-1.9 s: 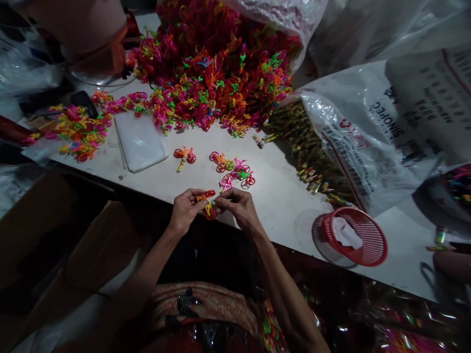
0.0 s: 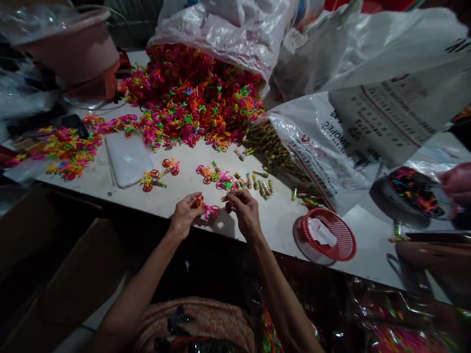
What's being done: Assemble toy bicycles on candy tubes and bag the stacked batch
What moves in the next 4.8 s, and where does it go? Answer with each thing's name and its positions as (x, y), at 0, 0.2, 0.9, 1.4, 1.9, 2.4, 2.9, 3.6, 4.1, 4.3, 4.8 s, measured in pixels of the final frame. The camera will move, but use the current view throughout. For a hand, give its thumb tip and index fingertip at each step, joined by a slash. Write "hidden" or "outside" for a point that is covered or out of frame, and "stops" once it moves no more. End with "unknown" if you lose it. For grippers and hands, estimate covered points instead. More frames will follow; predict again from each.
pink toy bicycle with red wheels: (205, 208) (208, 210) (208, 216) (173, 193) (165, 184) (165, 184) (165, 184) (165, 184) hidden hidden hidden
orange toy bicycle: (205, 174) (205, 174) (205, 174) (205, 174) (205, 173) (207, 201) (209, 213) (196, 209) (165, 187) stops
green toy bicycle: (227, 183) (227, 183) (227, 183) (227, 183) (227, 183) (227, 183) (227, 183) (227, 183) (227, 183) (231, 191) (228, 205)
pink toy bicycle with a yellow wheel: (222, 176) (222, 176) (222, 176) (222, 176) (222, 176) (222, 176) (222, 176) (222, 176) (222, 176) (234, 184) (229, 211)
candy tube: (225, 198) (216, 204) (213, 212) (182, 193) (180, 188) (178, 184) (178, 184) (178, 184) hidden hidden hidden
candy tube: hidden hidden hidden hidden hidden (224, 201) (215, 210) (202, 211) (179, 187) stops
left hand: (210, 209)/(204, 195) (211, 210)/(207, 199) (209, 216)/(209, 206) (172, 188)/(174, 176) (204, 178)/(204, 174) (210, 200)/(204, 196) (211, 212)/(208, 210) (200, 209)/(196, 208) (215, 187)/(227, 182) (227, 188)/(235, 188) (227, 204)/(224, 197)
right hand: (225, 193)/(228, 193) (218, 200)/(223, 196) (214, 208)/(214, 211) (213, 194)/(213, 188) (241, 186)/(242, 183) (227, 197)/(226, 199) (216, 207)/(215, 208) (201, 207)/(199, 209) (241, 186)/(239, 187) (244, 192)/(243, 195) (234, 200)/(230, 198)

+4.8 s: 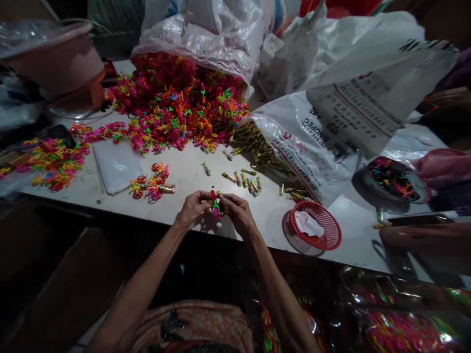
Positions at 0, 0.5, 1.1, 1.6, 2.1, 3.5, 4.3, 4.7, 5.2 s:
green toy bicycle: (216, 204) (211, 199) (204, 196) (204, 203) (194, 202) (203, 215) (166, 183) stops
pink toy bicycle with a yellow wheel: (217, 210) (215, 200) (216, 204) (214, 207) (220, 194) (220, 194) (226, 190) (221, 190) (213, 197)
candy tube: hidden hidden hidden hidden hidden (210, 211) (176, 178) stops
candy tube: hidden hidden hidden hidden hidden hidden hidden (231, 201) (220, 203)
left hand: (215, 204)/(212, 196) (212, 201)/(217, 188) (211, 193)/(207, 186) (208, 195)/(204, 189) (197, 199)/(196, 190) (206, 214)/(201, 207) (227, 196)/(230, 194) (222, 200)/(224, 195) (210, 197)/(213, 195)
right hand: (220, 199)/(218, 198) (216, 191)/(213, 189) (215, 193)/(221, 192) (217, 195)/(223, 191) (223, 187)/(225, 188) (208, 207)/(208, 214) (235, 182)/(233, 178) (228, 198)/(233, 199) (222, 200)/(222, 200)

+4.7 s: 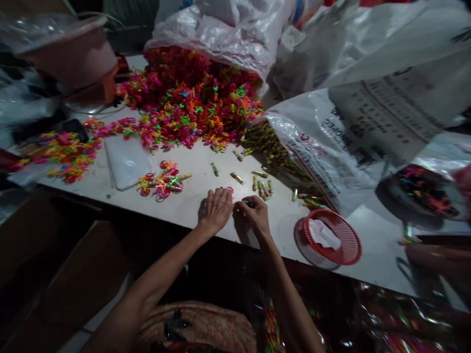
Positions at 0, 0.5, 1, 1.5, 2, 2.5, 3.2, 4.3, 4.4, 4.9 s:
pink toy bicycle with a yellow wheel: (229, 191) (220, 199) (218, 207) (218, 208) (180, 187) hidden hidden hidden hidden hidden
yellow toy bicycle with green handlebars: hidden hidden hidden hidden hidden hidden (215, 177) (215, 214) (216, 216) (207, 213)
candy tube: (238, 204) (227, 205) (223, 210) (223, 211) (188, 191) hidden hidden hidden hidden hidden
candy tube: (214, 169) (214, 169) (214, 169) (214, 169) (214, 169) (228, 180) (239, 195) (223, 214) (223, 215) (213, 213)
left hand: (229, 202)/(231, 197) (217, 199)/(220, 196) (218, 208)/(214, 203) (219, 209)/(214, 205) (182, 185)/(177, 180) (219, 148)/(222, 139) (220, 178)/(218, 178) (218, 216)/(218, 206) (217, 217)/(218, 206) (211, 213)/(211, 204)
right hand: (236, 201)/(241, 202) (229, 203)/(230, 202) (225, 204)/(226, 209) (224, 204)/(226, 211) (218, 183)/(219, 183) (228, 183)/(226, 181) (240, 191)/(241, 189) (227, 213)/(224, 211) (226, 213)/(224, 213) (214, 211)/(211, 215)

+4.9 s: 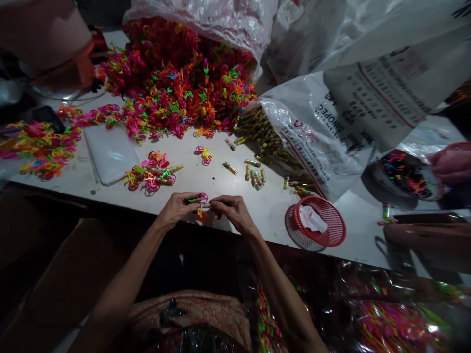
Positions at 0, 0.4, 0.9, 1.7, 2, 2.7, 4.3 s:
yellow toy bicycle with pink wheels: (203, 154) (203, 154) (212, 169) (212, 196) (212, 200) (198, 193) (178, 185)
candy tube: (230, 168) (229, 165) (229, 183) (220, 197) (218, 199) (204, 192) (168, 195)
left hand: (205, 205)/(205, 196) (181, 159)/(189, 149) (213, 174)/(207, 176) (215, 198)/(213, 196) (215, 202)/(214, 201) (200, 193)/(201, 193) (180, 141)/(180, 137)
right hand: (208, 203)/(205, 207) (231, 167)/(229, 167) (225, 181)/(227, 187) (222, 197)/(221, 196) (220, 197)/(219, 199) (205, 188)/(205, 190) (228, 176)/(226, 178)

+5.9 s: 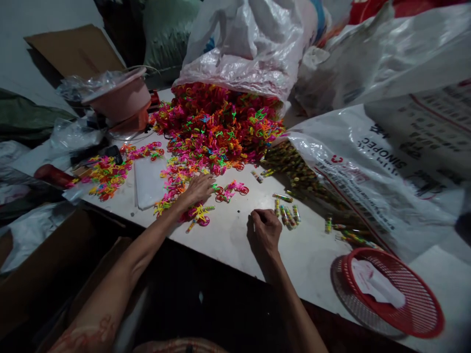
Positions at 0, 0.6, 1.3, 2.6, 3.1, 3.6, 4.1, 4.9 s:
green toy bicycle with red wheels: (219, 192) (227, 199) (235, 232) (234, 255) (221, 232) hidden hidden hidden
pink toy bicycle with green handlebars: (230, 190) (230, 190) (230, 190) (230, 190) (230, 190) (229, 189) (237, 208) (240, 234)
candy tube: hidden (288, 213) (246, 231) (243, 253) (235, 236) hidden hidden hidden
candy tube: hidden hidden hidden hidden hidden hidden (262, 224) (254, 238)
left hand: (209, 190)/(214, 188) (231, 199)/(229, 193) (239, 238)/(239, 228) (237, 256)/(242, 234) (218, 228)/(224, 213) (234, 193)/(238, 190) (251, 211)/(242, 207) (247, 243)/(241, 238)
right hand: (254, 212)/(250, 213) (289, 217)/(285, 215) (245, 230)/(245, 229) (247, 248)/(246, 248) (244, 234)/(241, 225) (281, 199)/(276, 197) (264, 220)/(267, 216) (259, 240)/(257, 238)

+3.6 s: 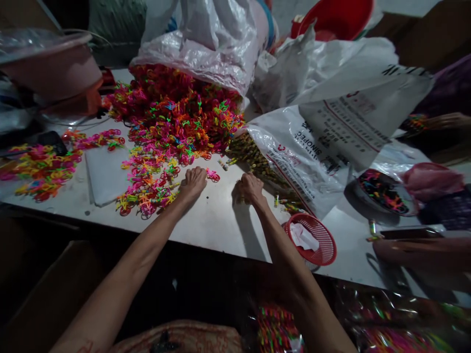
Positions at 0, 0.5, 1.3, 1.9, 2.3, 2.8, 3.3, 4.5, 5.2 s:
pink toy bicycle with green handlebars: (199, 176) (207, 193) (212, 216) (214, 228) (209, 231) hidden hidden hidden hidden
pink toy bicycle with an orange seat: (213, 176) (213, 176) (213, 176) (213, 176) (213, 176) (213, 176) (212, 187) (207, 221) hidden
candy tube: hidden (228, 204) (222, 216) (222, 225) (216, 227) hidden hidden hidden hidden
candy tube: hidden hidden hidden hidden hidden (243, 193) (236, 202) (215, 218) hidden
left hand: (204, 180)/(207, 177) (219, 193)/(211, 191) (216, 221)/(211, 218) (218, 229)/(218, 223) (210, 227)/(207, 228) (177, 183)/(177, 173) (211, 195)/(214, 194) (215, 218)/(211, 219) (184, 158)/(191, 153)
right hand: (243, 182)/(240, 182) (229, 200)/(232, 197) (226, 217)/(224, 216) (225, 223)/(222, 222) (218, 226)/(214, 225) (237, 195)/(235, 191) (231, 204)/(234, 204) (217, 215)/(219, 215) (251, 196)/(253, 195)

